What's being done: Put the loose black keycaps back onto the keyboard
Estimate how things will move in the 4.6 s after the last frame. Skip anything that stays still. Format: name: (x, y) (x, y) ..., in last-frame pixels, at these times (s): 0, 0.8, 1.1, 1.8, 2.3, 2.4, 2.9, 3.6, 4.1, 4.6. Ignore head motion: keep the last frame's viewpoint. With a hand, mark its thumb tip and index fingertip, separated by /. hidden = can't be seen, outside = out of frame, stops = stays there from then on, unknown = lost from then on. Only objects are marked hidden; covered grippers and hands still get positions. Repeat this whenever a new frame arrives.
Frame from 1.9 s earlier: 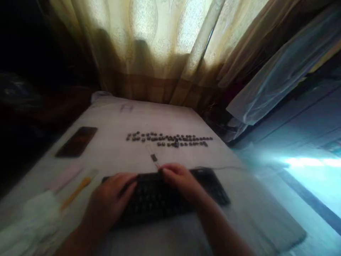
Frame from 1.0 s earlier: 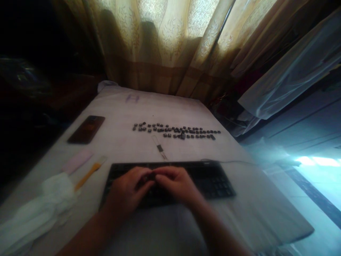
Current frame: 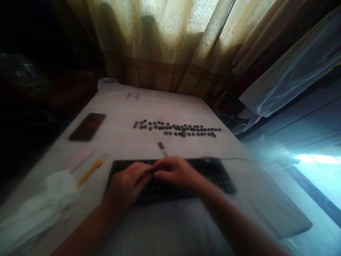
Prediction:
left hand: (149, 174)/(152, 169) (148, 172)/(150, 167) (147, 172)/(150, 166) (146, 171)/(149, 166) (145, 170)/(147, 165) stops
right hand: (153, 175)/(148, 172) (172, 172)/(166, 171) (170, 175)/(165, 173) (166, 177)/(163, 172) (167, 176)/(163, 173) (167, 176)/(163, 173) (167, 175)/(165, 177) (166, 173)/(166, 177) (168, 174)/(166, 178) (166, 175)/(159, 172)

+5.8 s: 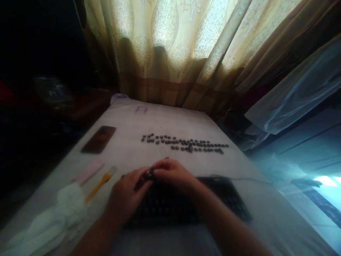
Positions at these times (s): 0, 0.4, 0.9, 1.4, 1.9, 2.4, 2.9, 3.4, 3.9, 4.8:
black keycap: (151, 172) (157, 180) (164, 190) (169, 190) (173, 191) (177, 191) (175, 193) hidden hidden hidden
left hand: (148, 179)/(149, 169) (153, 184)/(156, 178) (162, 194)/(166, 186) (166, 195)/(163, 192) (168, 199)/(167, 199) (158, 185)/(158, 180) (155, 184)/(155, 179) stops
right hand: (152, 172)/(150, 170) (160, 183)/(154, 175) (167, 192)/(162, 188) (171, 198)/(163, 189) (171, 202)/(160, 194) (180, 194)/(175, 190) (178, 197)/(172, 195) (179, 196)/(174, 194) stops

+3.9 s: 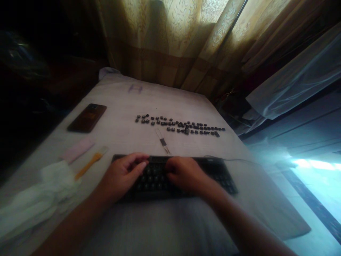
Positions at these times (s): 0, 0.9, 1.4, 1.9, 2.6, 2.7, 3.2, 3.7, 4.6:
left hand: (146, 162)/(148, 158) (145, 162)/(148, 157) (144, 161)/(147, 156) (142, 159)/(144, 155) (141, 158)/(143, 154) (142, 159)/(143, 154) (143, 160)/(144, 156) (140, 158)/(142, 153) (139, 158)/(141, 152)
right hand: (171, 173)/(166, 172) (170, 173)/(166, 171) (169, 174)/(164, 172) (169, 175)/(163, 173) (172, 174)/(167, 170) (171, 174)/(166, 171) (171, 174)/(166, 171) (165, 175)/(160, 172) (169, 165)/(163, 166)

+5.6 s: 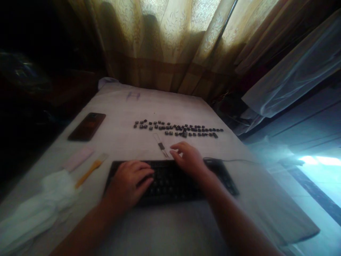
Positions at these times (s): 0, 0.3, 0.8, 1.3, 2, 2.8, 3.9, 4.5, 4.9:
wire keycap puller with black handle: (161, 146) (162, 145) (170, 157) (157, 173) (169, 169) (194, 179) (173, 141) stops
left hand: (149, 177)/(152, 172) (151, 182)/(154, 172) (147, 175)/(150, 168) (148, 183)/(153, 171) (142, 190)/(153, 174) (187, 198)/(186, 194) (176, 189)/(169, 183) (161, 181)/(155, 174) (141, 172)/(136, 167)
right hand: (170, 152)/(169, 150) (167, 152)/(164, 148) (162, 169)/(162, 167) (157, 175)/(155, 177) (158, 170)/(156, 173) (192, 188)/(185, 199) (176, 194)/(170, 185) (185, 173)/(182, 170) (180, 176)/(176, 174)

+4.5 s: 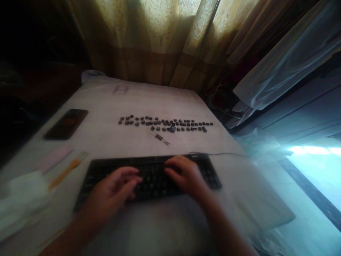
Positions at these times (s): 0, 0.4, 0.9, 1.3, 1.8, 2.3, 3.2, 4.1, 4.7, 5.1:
wire keycap puller with black handle: (159, 137) (159, 137) (159, 137) (159, 137) (159, 137) (159, 137) (159, 137) (160, 141) (167, 158) (164, 163)
left hand: (137, 180)/(135, 172) (117, 171)/(116, 165) (118, 173)/(118, 167) (117, 172)/(117, 167) (117, 173)/(117, 166) (116, 172)/(116, 166) (116, 171)/(116, 165) (123, 178)/(125, 171) (126, 178)/(128, 171) (130, 182)/(131, 171)
right hand: (166, 170)/(164, 167) (162, 173)/(158, 171) (162, 173)/(158, 171) (163, 172)/(158, 171) (165, 172)/(162, 176) (164, 169)/(161, 173) (165, 176)/(158, 172) (164, 144)/(163, 143) (163, 162)/(163, 160) (162, 168)/(158, 166)

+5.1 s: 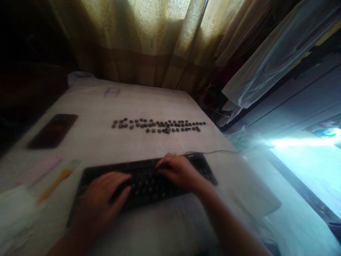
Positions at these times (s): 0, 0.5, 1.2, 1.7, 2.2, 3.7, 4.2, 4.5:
wire keycap puller with black handle: (161, 166) (159, 170) (174, 161) (160, 140) stops
left hand: (128, 188)/(129, 177) (139, 207)/(135, 172) (138, 205)/(135, 171) (136, 203)/(135, 172) (138, 205)/(136, 172) (136, 205)/(136, 173) (139, 206)/(136, 173) (138, 205)/(136, 173)
right hand: (160, 171)/(155, 169) (155, 173)/(152, 175) (167, 164)/(164, 166) (164, 143)/(162, 139) (163, 170)/(158, 169) (167, 176)/(160, 173) stops

